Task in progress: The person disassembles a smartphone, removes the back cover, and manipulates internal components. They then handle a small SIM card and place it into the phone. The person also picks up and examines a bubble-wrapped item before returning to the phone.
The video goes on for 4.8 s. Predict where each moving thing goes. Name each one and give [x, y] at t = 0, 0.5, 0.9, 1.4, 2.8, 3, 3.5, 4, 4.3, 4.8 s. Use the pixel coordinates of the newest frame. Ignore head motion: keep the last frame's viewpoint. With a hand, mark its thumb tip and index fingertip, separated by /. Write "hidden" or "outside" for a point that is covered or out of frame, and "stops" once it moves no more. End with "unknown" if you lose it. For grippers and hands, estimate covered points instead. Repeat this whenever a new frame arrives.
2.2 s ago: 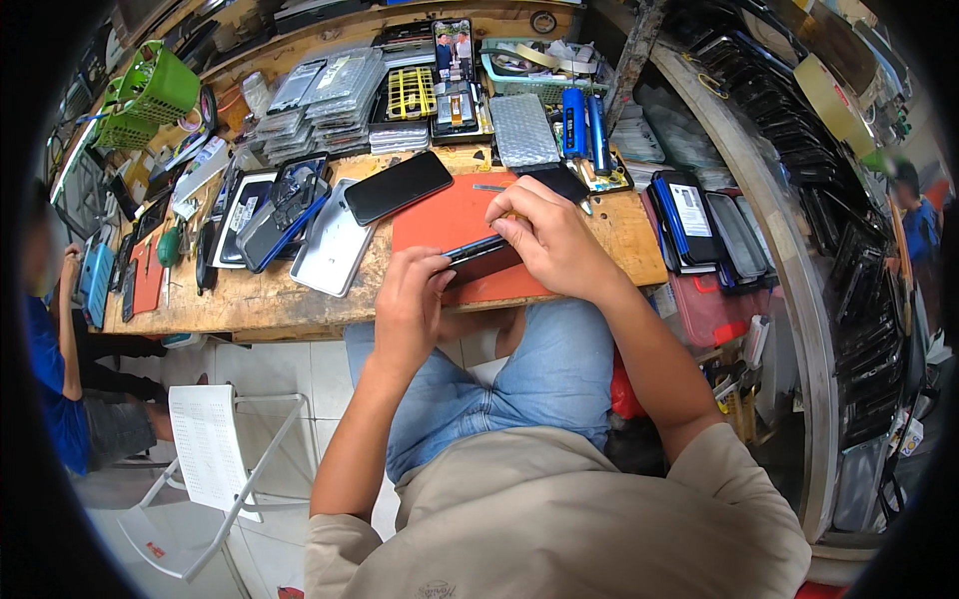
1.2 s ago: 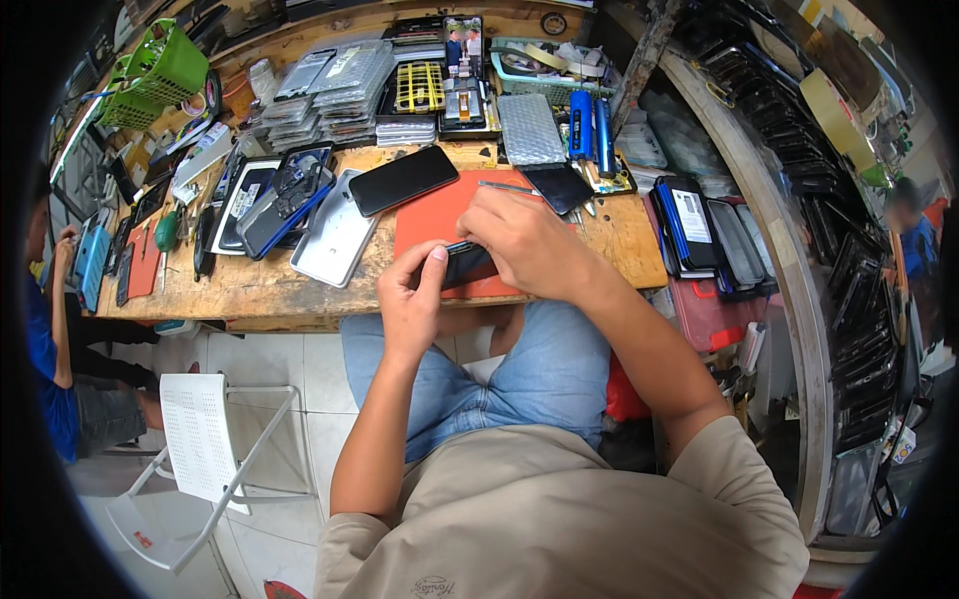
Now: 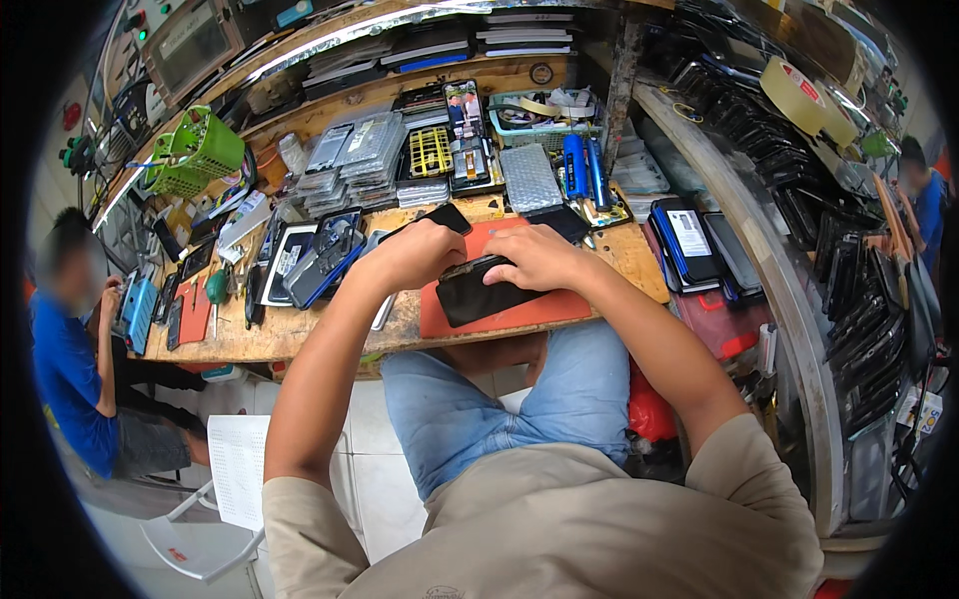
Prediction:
black smartphone with loose screen: [487, 289] [490, 292] [493, 294] [494, 291] [520, 294] stops
right hand: [486, 282]/[491, 259] [471, 271]/[483, 261] [472, 272]/[483, 265] [472, 271]/[485, 265] [503, 272]/[516, 265] stops

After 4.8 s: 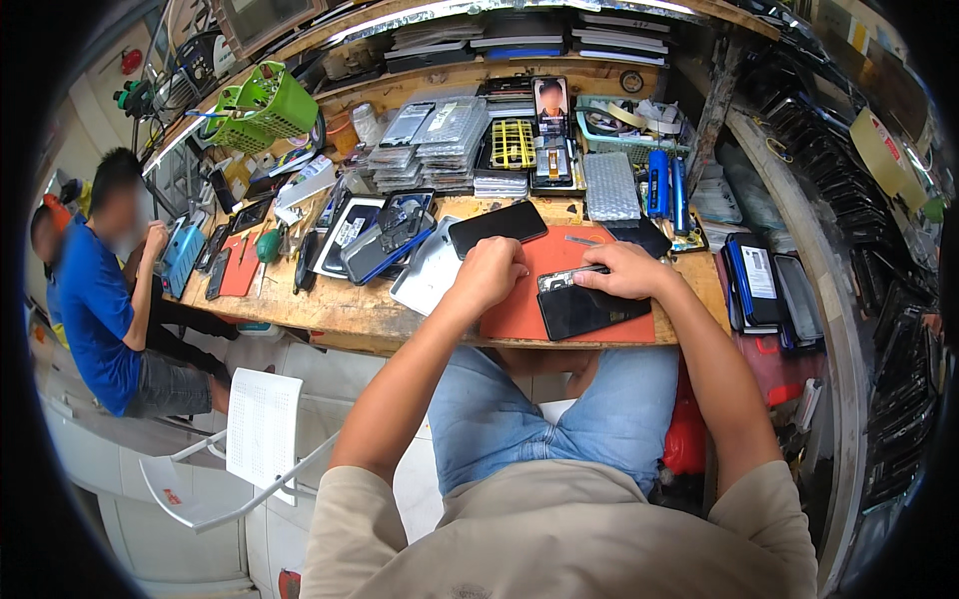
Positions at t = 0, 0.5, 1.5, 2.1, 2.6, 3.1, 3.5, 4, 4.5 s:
small white SIM card: hidden hidden [91, 427] [102, 433] [97, 422] [91, 402] hidden hidden hidden
left hand: [522, 272]/[518, 269] [511, 250]/[507, 246] [89, 428]/[91, 429] [100, 431]/[103, 430] [94, 420]/[98, 420] [89, 402]/[92, 399] stops
right hand: [576, 280]/[589, 274] [588, 275]/[599, 270] [601, 259]/[613, 260] stops

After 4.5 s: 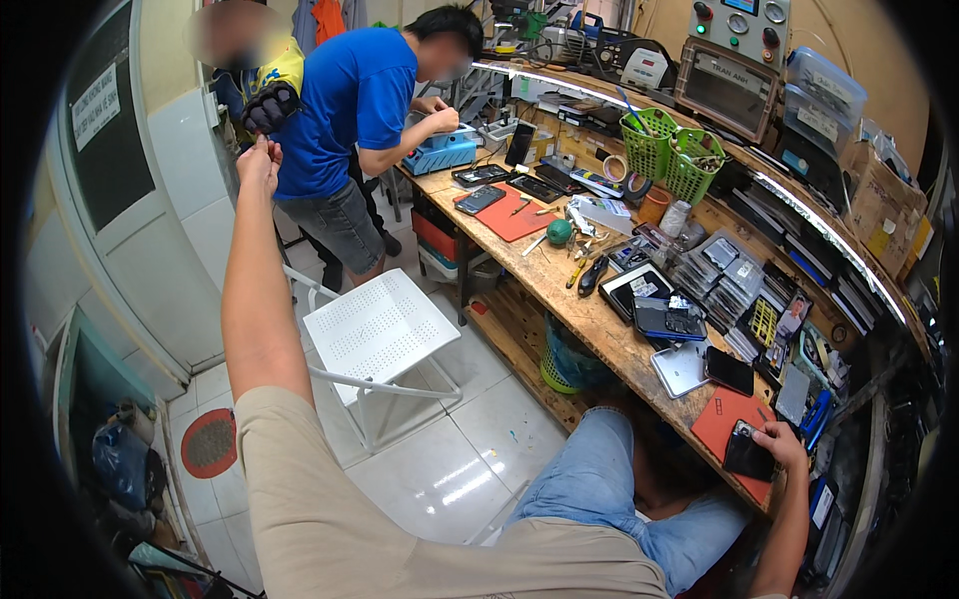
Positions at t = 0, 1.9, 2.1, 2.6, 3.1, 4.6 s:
black smartphone with loose screen: [751, 452] [805, 450] [805, 450] [805, 450] [805, 450] [749, 445]
SIM card tray: [719, 406] hidden [709, 384] [754, 424] [749, 436] [778, 449]
small white SIM card: hidden hidden hidden [729, 423] [730, 430] [768, 450]
left hand: [261, 132]/[268, 138] [691, 417]/[686, 417] [685, 408]/[680, 407] [730, 424]/[729, 406] [730, 434]/[732, 415] [713, 453]/[730, 418]
right hand: [752, 438]/[756, 443] [690, 396]/[688, 393] [708, 389]/[705, 382] [752, 428]/[755, 420] [741, 444]/[743, 438] [769, 453]/[781, 444]

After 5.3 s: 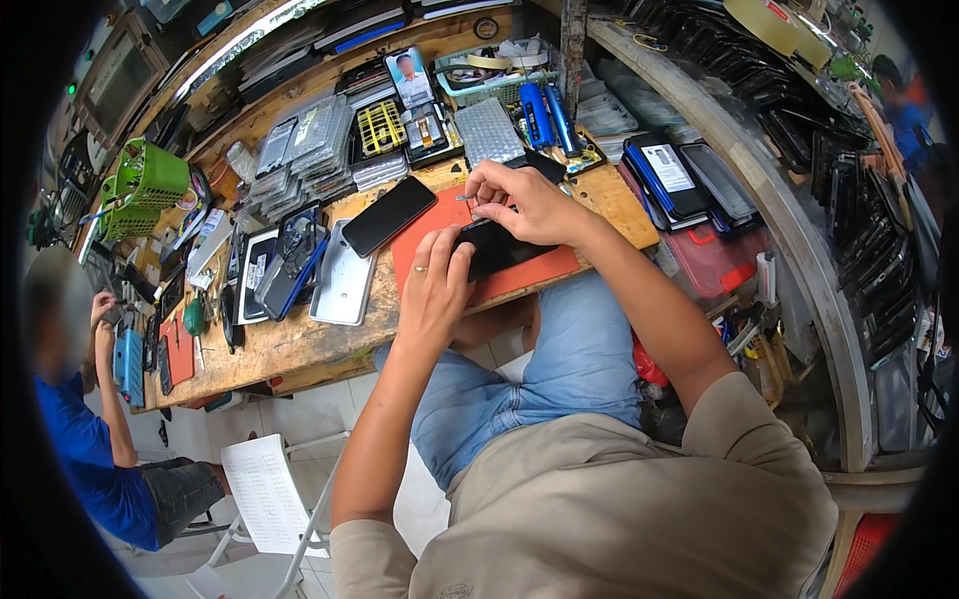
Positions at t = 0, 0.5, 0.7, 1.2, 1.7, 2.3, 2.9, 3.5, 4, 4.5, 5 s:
SIM card tray: [472, 208] [465, 223] [464, 224] [459, 227] [458, 224] [458, 221] [459, 219] [457, 218] [454, 213] [461, 221] [462, 230]
left hand: [464, 283]/[470, 246] [468, 287]/[469, 258] [469, 293]/[471, 260] [472, 299]/[468, 257] [474, 299]/[468, 259] [478, 301]/[468, 260] [479, 298]/[467, 259] [480, 300]/[467, 255] [459, 241]/[436, 224] [469, 244]/[462, 237] [472, 246]/[466, 239]
right hand: [479, 211]/[472, 191] [472, 227]/[464, 207] [472, 227]/[464, 208] [469, 228]/[461, 213] [467, 226]/[462, 214] [464, 223]/[463, 211] [467, 222]/[466, 208] [465, 222]/[460, 206] [462, 214]/[457, 197] [470, 224]/[465, 207] [470, 230]/[468, 220]

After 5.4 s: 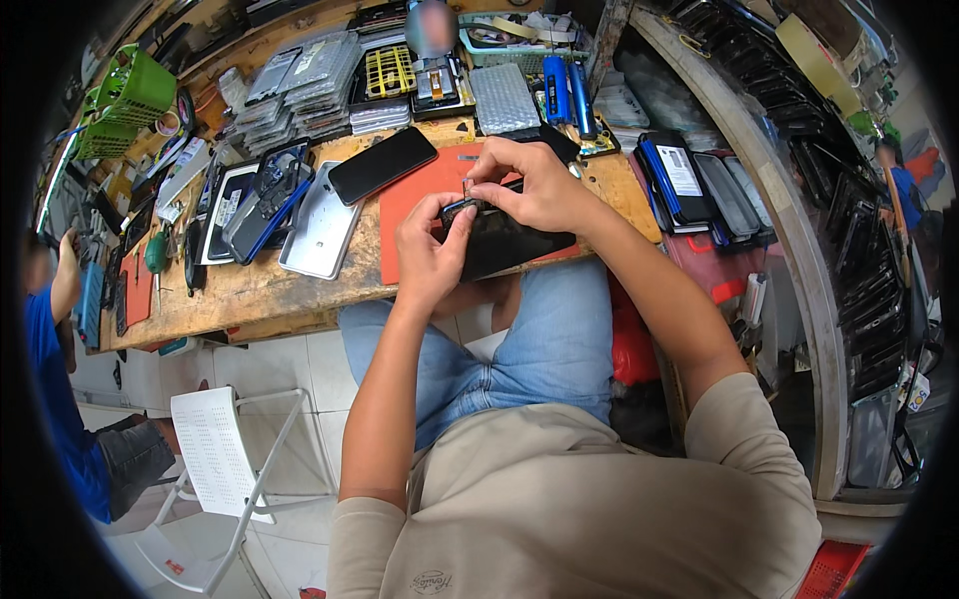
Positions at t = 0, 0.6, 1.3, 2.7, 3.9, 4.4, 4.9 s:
SIM card tray: [468, 189] [470, 182] [472, 173] [477, 180] [454, 179] stops
left hand: [469, 210]/[462, 201] [471, 209]/[463, 202] [473, 207]/[465, 197] [473, 216]/[467, 212] [459, 202]/[450, 195] stops
right hand: [476, 191]/[477, 179] [475, 188]/[474, 172] [475, 180]/[469, 149] [482, 186]/[476, 164] [466, 184]/[457, 168] [455, 179]/[449, 164] [459, 179]/[457, 167]

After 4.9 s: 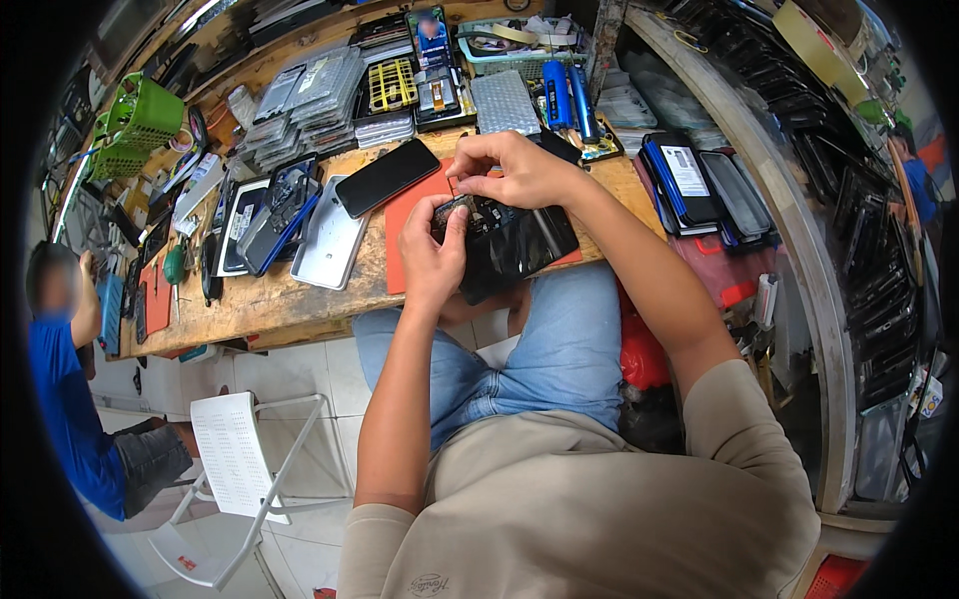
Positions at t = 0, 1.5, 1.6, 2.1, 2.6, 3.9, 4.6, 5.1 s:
black smartphone with loose screen: [506, 243] [510, 242] [509, 241] [504, 233] [493, 222] [501, 216] [492, 216] [493, 219]
SIM card tray: [453, 186] [453, 188] [453, 189] [452, 177] [451, 188] [493, 177] [470, 200] [457, 206]
small white SIM card: hidden hidden hidden hidden hidden [491, 180] [466, 204] hidden
left hand: [462, 209]/[453, 201] [465, 212]/[457, 205] [465, 212]/[457, 205] [459, 203]/[452, 197] [458, 218]/[450, 211] [471, 245]/[465, 235] [464, 206]/[473, 220] [460, 203]/[476, 215]
right hand: [460, 190]/[458, 178] [460, 193]/[457, 184] [461, 192]/[458, 183] [469, 192]/[451, 166] [513, 217]/[508, 173] [503, 189]/[485, 159] [481, 200]/[455, 162] [468, 197]/[448, 182]

